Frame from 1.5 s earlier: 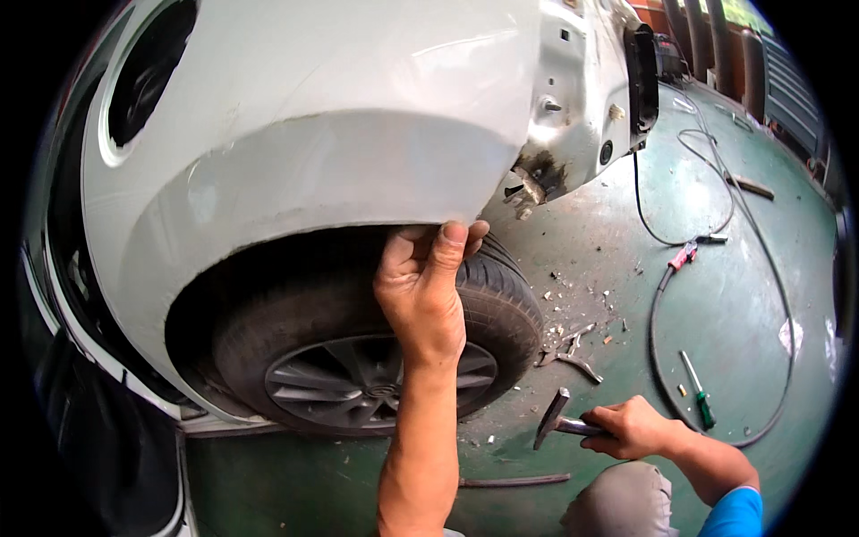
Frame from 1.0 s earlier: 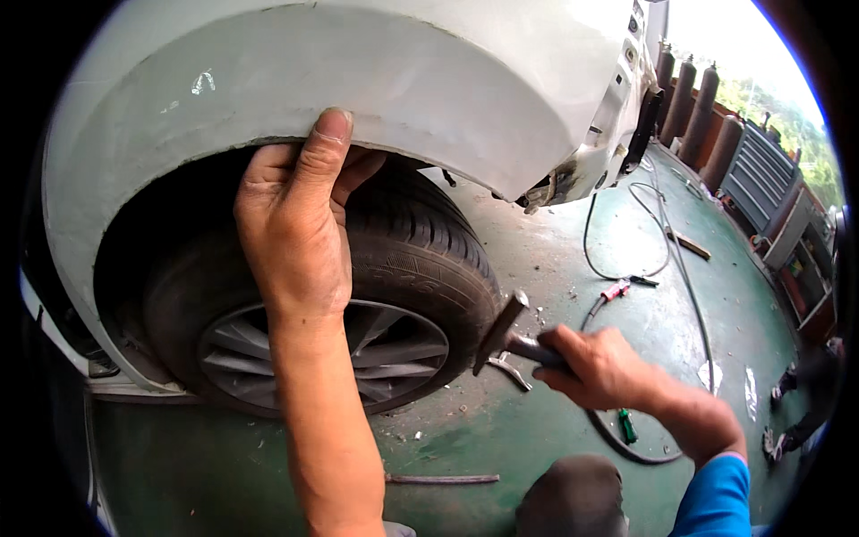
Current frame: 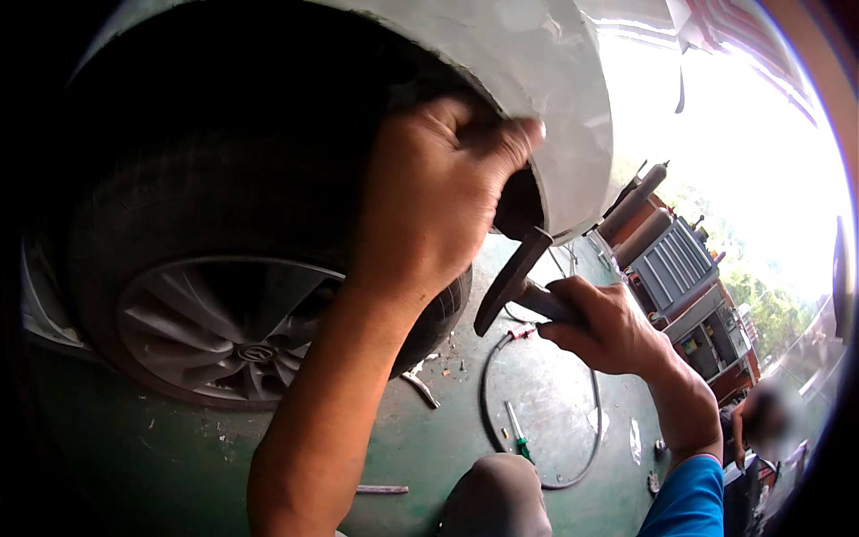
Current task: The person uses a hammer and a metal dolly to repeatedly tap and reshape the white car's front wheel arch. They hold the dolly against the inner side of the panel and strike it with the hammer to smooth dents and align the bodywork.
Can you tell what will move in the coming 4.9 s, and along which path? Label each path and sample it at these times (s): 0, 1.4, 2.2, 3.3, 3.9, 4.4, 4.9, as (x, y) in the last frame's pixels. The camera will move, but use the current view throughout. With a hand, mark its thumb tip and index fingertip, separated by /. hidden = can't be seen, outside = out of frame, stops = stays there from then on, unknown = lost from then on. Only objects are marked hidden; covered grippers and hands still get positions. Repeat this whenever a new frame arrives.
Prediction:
body hammer with broad curved head: (544, 302) (533, 283) (532, 267) (490, 302) (445, 398) (447, 432) (506, 316)
right hand: (546, 333)/(553, 301) (538, 323)/(547, 284) (536, 299)/(550, 278) (490, 338)/(511, 317) (470, 421)/(480, 401) (486, 419)/(487, 400) (490, 383)/(502, 366)

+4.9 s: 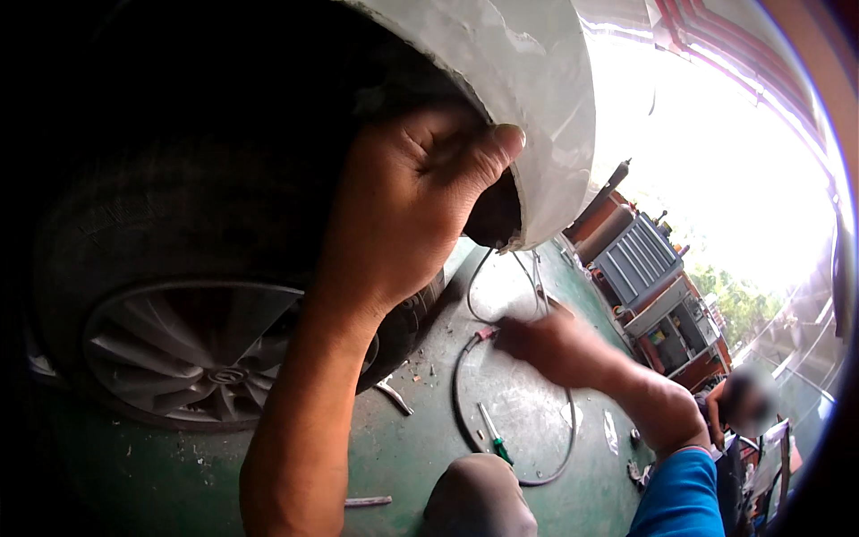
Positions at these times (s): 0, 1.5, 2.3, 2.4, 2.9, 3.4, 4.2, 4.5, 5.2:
body hammer with broad curved head: (486, 326) (446, 419) (454, 397) (446, 361) (456, 263) (438, 389) (424, 441) (430, 439) (442, 408)
long-handled rusty hammer (dolly): (365, 502) (365, 502) (365, 502) (365, 502) (365, 502) (365, 502) (321, 508) (310, 510) (456, 342)
left hand: (522, 142)/(505, 158) (518, 223)/(497, 211) (485, 71)/(447, 67) (480, 75)/(448, 70) (475, 90)/(459, 93) (493, 191)/(480, 194) (307, 492)/(290, 509) (279, 494)/(279, 497) (443, 276)/(416, 285)
right hand: (475, 394)/(485, 376) (457, 442)/(454, 422) (467, 420)/(475, 391) (460, 387)/(475, 354) (474, 296)/(489, 269) (447, 414)/(455, 391) (436, 459)/(442, 447) (438, 454)/(440, 444) (448, 427)/(451, 418)

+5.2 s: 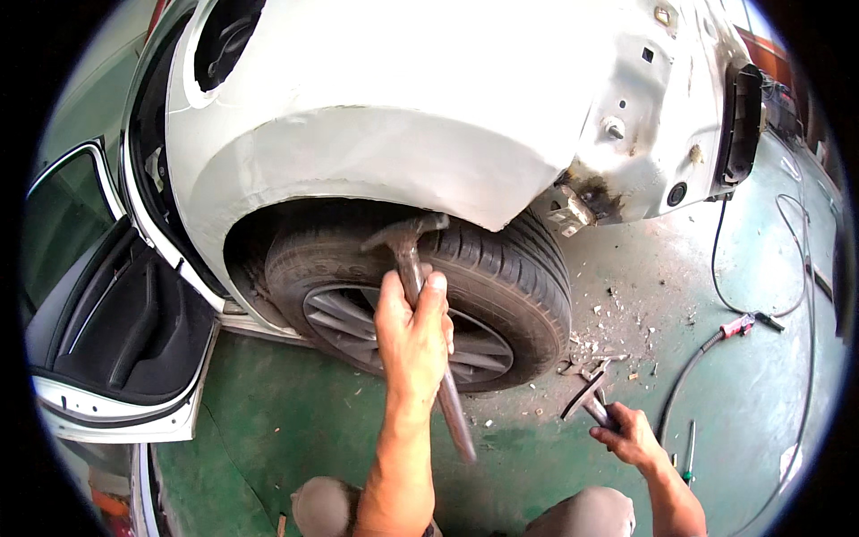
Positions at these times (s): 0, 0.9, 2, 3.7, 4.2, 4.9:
body hammer with broad curved head: (600, 412) (574, 387) (584, 301) (574, 300) (555, 271) (593, 342)
long-handled rusty hammer (dolly): (427, 329) (345, 225) (267, 282) (270, 278) stops
left hand: (440, 274)/(435, 282) (423, 213)/(431, 185) (434, 204)/(430, 181) (424, 208)/(423, 183) stops
right hand: (593, 434)/(608, 426) (569, 397)/(567, 381) (560, 309)/(565, 278) (535, 305)/(542, 313) (545, 291)/(552, 273) (531, 317)/(543, 299)

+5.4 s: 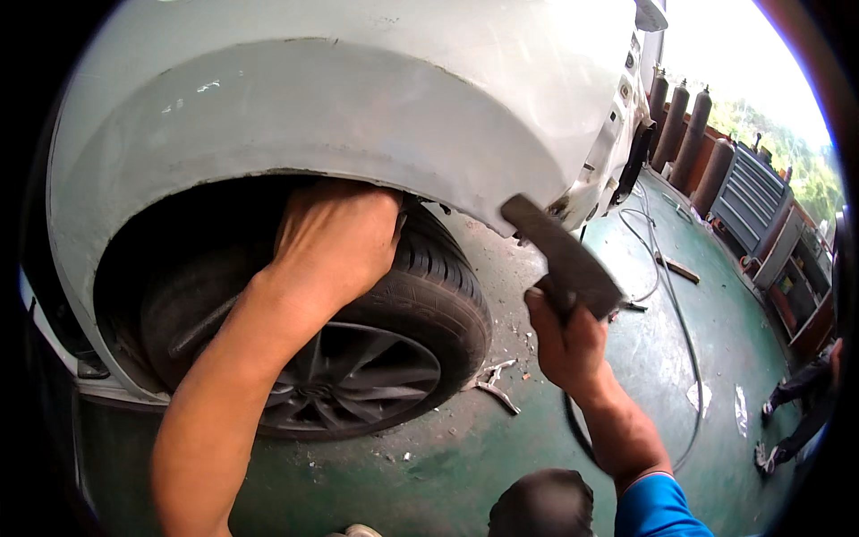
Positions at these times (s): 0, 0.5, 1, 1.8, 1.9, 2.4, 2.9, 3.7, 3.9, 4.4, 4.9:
body hammer with broad curved head: (564, 287) (527, 286) (559, 284) (534, 294) (587, 300) (523, 274) (495, 253) (566, 263) (553, 265) (603, 315) (591, 301)
long-handled rusty hammer (dolly): (215, 318) (208, 310) (204, 318) (198, 351) (197, 349) hidden hidden (227, 321) (223, 319) (229, 321) (228, 341)
left hand: (391, 216)/(376, 199) (388, 221)/(373, 207) (387, 221)/(376, 198) (375, 213)/(365, 194) (374, 212)/(367, 195) (364, 211)/(355, 190) (356, 208)/(351, 179) (346, 216)/(350, 223) (344, 216)/(348, 222) (352, 215)/(355, 220) (351, 215)/(357, 219)
right hand: (525, 305)/(532, 285) (509, 308)/(519, 281) (525, 297)/(530, 292) (499, 316)/(509, 289) (517, 316)/(526, 297) (491, 301)/(505, 274) (476, 281)/(492, 248) (524, 280)/(535, 280) (520, 283)/(529, 278) (558, 298)/(563, 292) (528, 309)/(535, 299)

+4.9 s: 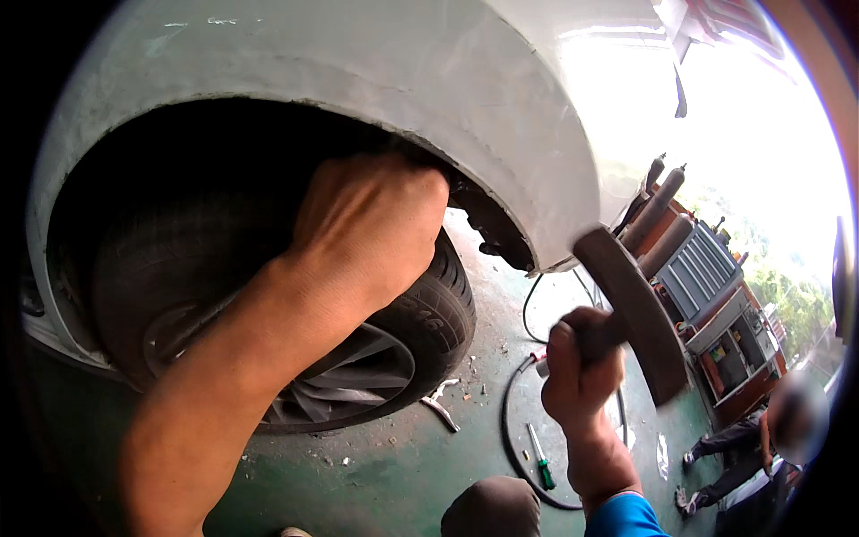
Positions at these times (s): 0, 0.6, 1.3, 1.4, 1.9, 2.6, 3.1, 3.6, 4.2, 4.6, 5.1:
body hammer with broad curved head: (605, 333) (588, 306) (594, 287) (583, 289) (586, 288) (588, 268) (519, 386) (498, 394) (520, 346) (507, 343) (518, 356)
long-handled rusty hammer (dolly): (215, 311) hidden hidden hidden hidden hidden (298, 250) (405, 254) (432, 227) stops
left hand: (403, 203)/(406, 209) (403, 190)/(392, 175) (392, 190)/(382, 171) (394, 186)/(385, 168) (390, 177)/(386, 158) (394, 164)/(380, 166) (365, 163)/(326, 159) (435, 253)/(409, 235) (453, 243)/(441, 209) stops
right hand: (551, 332)/(556, 325) (531, 306)/(543, 279) (535, 300)/(550, 258) (528, 298)/(540, 263) (527, 295)/(543, 263) (510, 291)/(540, 250) (498, 394)/(507, 392) (484, 408)/(494, 391) (504, 354)/(522, 333) (500, 348)/(518, 329) (510, 350)/(527, 332)

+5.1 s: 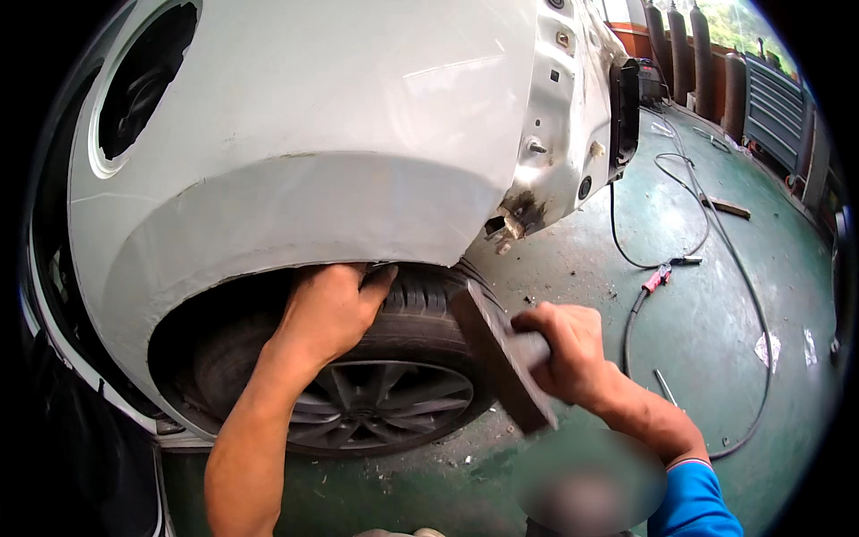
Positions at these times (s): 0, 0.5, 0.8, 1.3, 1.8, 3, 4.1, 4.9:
body hammer with broad curved head: (526, 349) (553, 359) (573, 363) (564, 376) (688, 419) (565, 516) (566, 468) (488, 381)
long-handled rusty hammer (dolly): (372, 271) (388, 280) (401, 379) (367, 367) (333, 369) (301, 369) (302, 369) (296, 349)
left hand: (392, 271)/(383, 246) (403, 291)/(387, 281) (415, 301)/(402, 285) (371, 349)/(396, 306) (337, 328)/(377, 338) (314, 312)/(344, 344) (323, 320)/(346, 358) (318, 307)/(338, 345)
right hand: (522, 342)/(524, 322) (537, 372)/(543, 357) (553, 379)/(560, 379) (550, 394)/(564, 384) (641, 428)/(649, 434) (509, 502)/(529, 497) (486, 483)/(509, 468) (448, 358)/(448, 376)

